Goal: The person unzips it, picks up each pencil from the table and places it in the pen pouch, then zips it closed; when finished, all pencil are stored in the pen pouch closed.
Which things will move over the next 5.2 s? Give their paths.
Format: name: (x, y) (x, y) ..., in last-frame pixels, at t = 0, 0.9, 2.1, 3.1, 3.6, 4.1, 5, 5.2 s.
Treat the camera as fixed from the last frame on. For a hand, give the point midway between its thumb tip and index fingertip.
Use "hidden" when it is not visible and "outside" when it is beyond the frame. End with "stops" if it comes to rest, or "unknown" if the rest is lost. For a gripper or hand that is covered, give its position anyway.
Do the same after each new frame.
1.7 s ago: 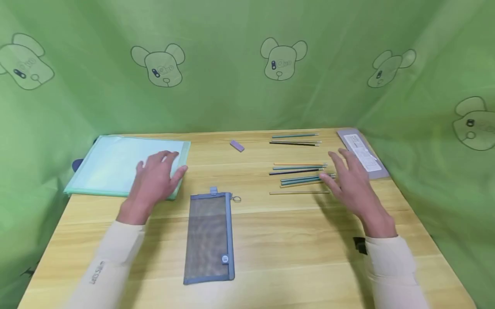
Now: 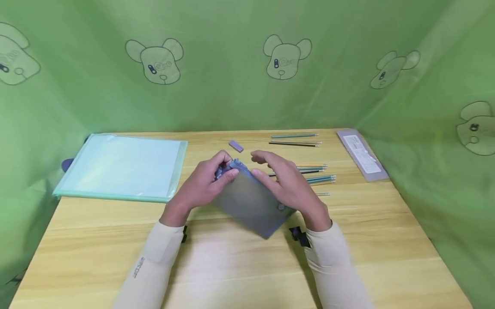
blue mesh zipper pen pouch: (251, 202) (252, 194) (245, 186) (249, 193) (240, 186) (231, 179) (228, 183) (229, 190)
left hand: (246, 171) (248, 169) (239, 182) (233, 191) (221, 182) (204, 178) (199, 177) (200, 178)
right hand: (265, 162) (256, 162) (249, 169) (247, 175) (257, 173) (276, 165) (286, 174) (273, 176)

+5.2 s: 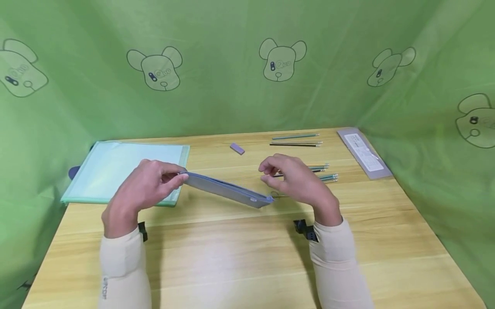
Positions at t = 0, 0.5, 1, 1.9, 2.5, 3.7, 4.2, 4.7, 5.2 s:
blue mesh zipper pen pouch: (228, 191) (227, 198) (225, 197) (218, 184) (217, 186) (209, 172) (211, 188) (213, 197) (215, 199)
left hand: (200, 180) (207, 176) (210, 172) (235, 165) (236, 172) (204, 157) (214, 179) (220, 186) (226, 189)
right hand: (273, 175) (238, 197) (237, 200) (232, 182) (230, 184) (251, 178) (243, 193) (252, 189) (304, 189)

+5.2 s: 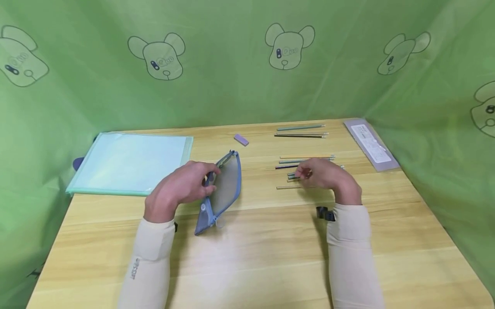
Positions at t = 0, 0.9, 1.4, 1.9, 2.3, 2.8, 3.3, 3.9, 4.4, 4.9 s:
yellow pencil: (305, 187) (304, 191) (283, 187) (280, 189) (278, 190) (277, 191) (275, 190) (268, 191) (245, 186) (233, 188)
left hand: (230, 182) (228, 181) (227, 180) (226, 179) (226, 179) (226, 178) (231, 180) (235, 181) (238, 187) (242, 184)
right hand: (310, 181) (321, 187) (294, 185) (294, 189) (290, 188) (291, 193) (288, 190) (283, 192) (258, 187) (245, 182)

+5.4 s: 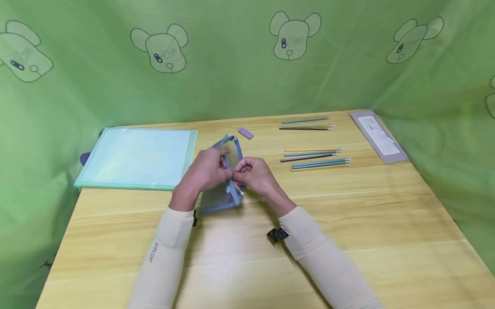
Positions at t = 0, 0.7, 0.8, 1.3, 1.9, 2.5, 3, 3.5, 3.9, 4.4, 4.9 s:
blue mesh zipper pen pouch: (223, 179) (226, 172) (226, 173) (223, 172) (226, 168) (228, 169) (229, 172) stops
yellow pencil: (234, 175) (231, 181) (231, 182) (230, 179) (229, 165) hidden hidden hidden hidden hidden hidden
yellow pencil: (320, 167) (320, 167) (320, 167) (320, 167) (320, 167) (320, 167) (320, 167) (323, 169) (318, 180) (309, 193) (306, 196)
left hand: (244, 162) (242, 160) (243, 161) (239, 159) (238, 157) (235, 157) (237, 160) stops
right hand: (246, 173) (242, 184) (242, 185) (241, 181) (241, 176) (270, 167) (327, 166) (333, 168) (328, 178) (316, 191) (313, 193)

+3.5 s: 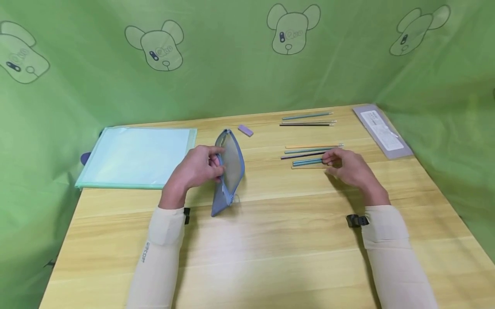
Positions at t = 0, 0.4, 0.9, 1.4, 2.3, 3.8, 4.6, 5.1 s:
blue mesh zipper pen pouch: (228, 172) (228, 172) (229, 173) (229, 173) (230, 174) (228, 182) (231, 174) (237, 171)
yellow pencil: (322, 167) (317, 178) (307, 191) (304, 195) (284, 184) (239, 174) (232, 171) hidden
left hand: (237, 159) (237, 159) (238, 159) (238, 160) (240, 162) (250, 165) (246, 157) (246, 159)
right hand: (334, 165) (329, 175) (317, 188) (314, 191) (297, 178) (255, 165) (252, 165) (263, 162)

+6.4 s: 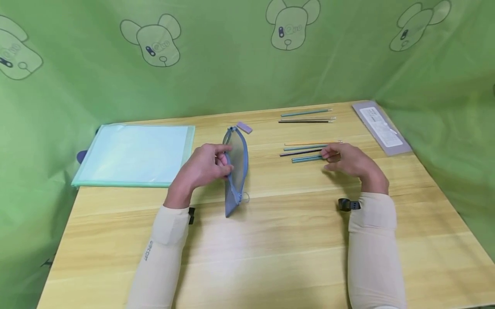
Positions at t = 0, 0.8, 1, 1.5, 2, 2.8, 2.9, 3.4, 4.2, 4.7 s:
teal pencil: (319, 158) (324, 161) (327, 165) (326, 168) (319, 169) (294, 174) (291, 174) (286, 176) (276, 166) (262, 173)
left hand: (245, 159) (243, 159) (244, 159) (244, 160) (245, 160) (243, 159) (243, 158) (244, 159) (246, 160) (254, 164)
right hand: (333, 162) (336, 159) (339, 162) (339, 163) (331, 166) (307, 174) (304, 175) (299, 175) (290, 166) (275, 170)

